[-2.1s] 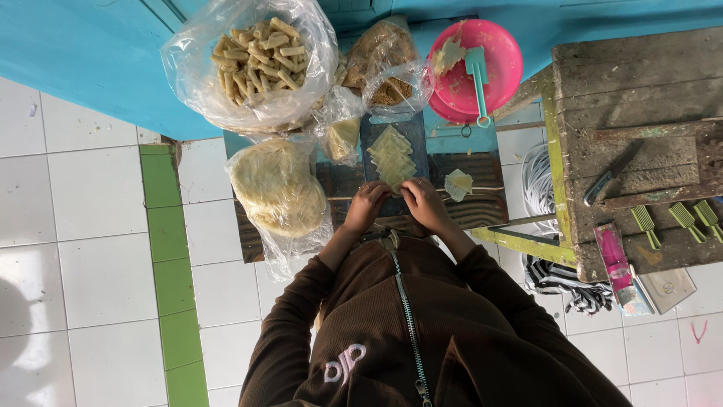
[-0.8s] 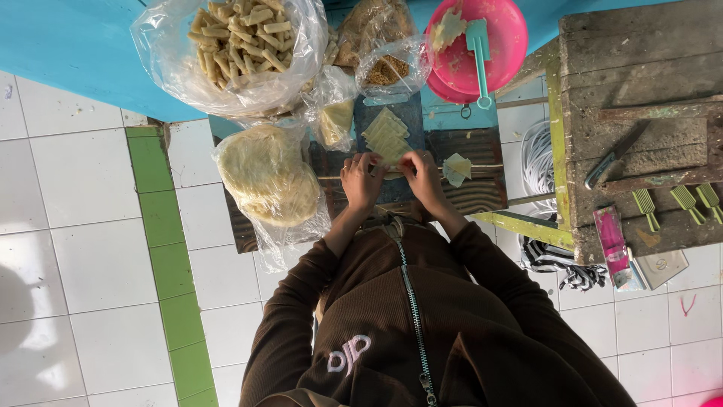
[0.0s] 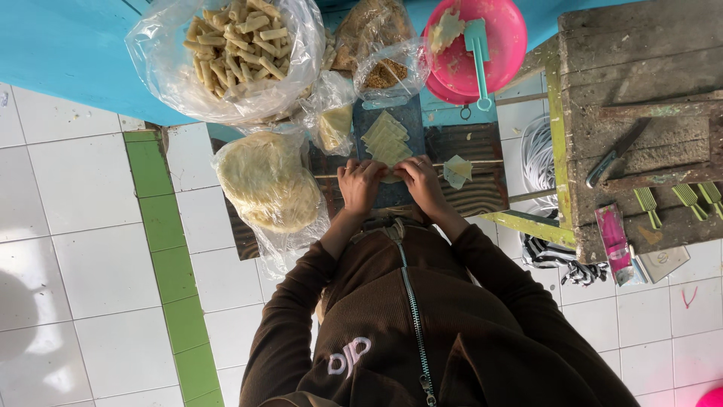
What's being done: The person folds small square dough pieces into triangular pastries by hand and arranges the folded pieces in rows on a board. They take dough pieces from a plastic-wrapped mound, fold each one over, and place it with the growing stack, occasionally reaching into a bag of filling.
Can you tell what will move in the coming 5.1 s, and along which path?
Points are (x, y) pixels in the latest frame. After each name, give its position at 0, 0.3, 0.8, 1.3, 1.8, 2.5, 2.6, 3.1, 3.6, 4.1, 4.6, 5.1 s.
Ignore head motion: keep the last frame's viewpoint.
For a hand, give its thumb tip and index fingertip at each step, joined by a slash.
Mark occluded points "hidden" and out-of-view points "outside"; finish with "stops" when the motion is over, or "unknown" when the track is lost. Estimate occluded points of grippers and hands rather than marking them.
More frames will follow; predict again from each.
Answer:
thin dough wrapper rolled around filling: (390, 172) (391, 167) (391, 168) (409, 167) (382, 116) hidden hidden hidden hidden hidden hidden hidden
left hand: (384, 169)/(383, 166) (384, 163)/(379, 159) (385, 172)/(375, 162) (397, 170)/(398, 154) (376, 159)/(366, 143) (384, 173)/(376, 166) (384, 172)/(376, 165) (387, 173)/(380, 171) (393, 174)/(379, 165) stops
right hand: (400, 172)/(398, 167) (400, 162)/(401, 157) (413, 164)/(400, 155) (425, 170)/(418, 167) (389, 125)/(393, 114) (408, 161)/(395, 167) (416, 164)/(405, 170) (403, 81)/(409, 77) (409, 79)/(417, 80) (401, 88)/(412, 79) (416, 85)/(420, 82) (408, 79)/(409, 78)

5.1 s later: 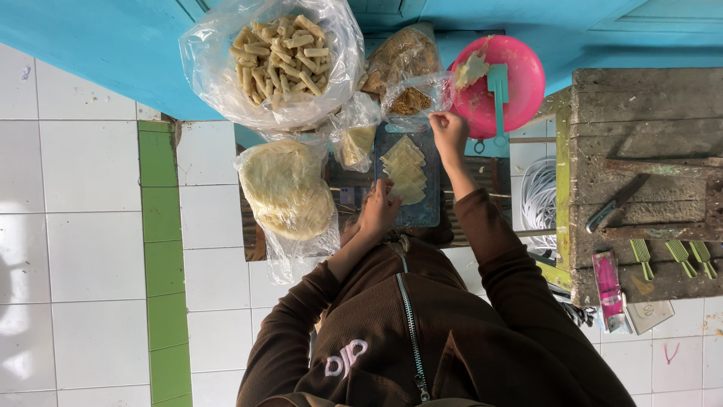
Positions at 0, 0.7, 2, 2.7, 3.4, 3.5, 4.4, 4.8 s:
small clear plastic spoon: (423, 109) (423, 158) (429, 139) (415, 104) stops
left hand: (400, 197)/(390, 183) (396, 198)/(385, 181) (391, 197)/(382, 181) (392, 207)/(390, 192) (392, 204)/(397, 200) (393, 201)/(396, 198) (397, 193)/(394, 190) (397, 190)/(397, 185)
right hand: (429, 111)/(430, 109) (446, 174)/(444, 173) (447, 152)/(444, 152) (416, 197)/(424, 193) (407, 201)/(409, 185) (405, 205)/(408, 187) (409, 192)/(411, 189) (412, 189)/(414, 185)

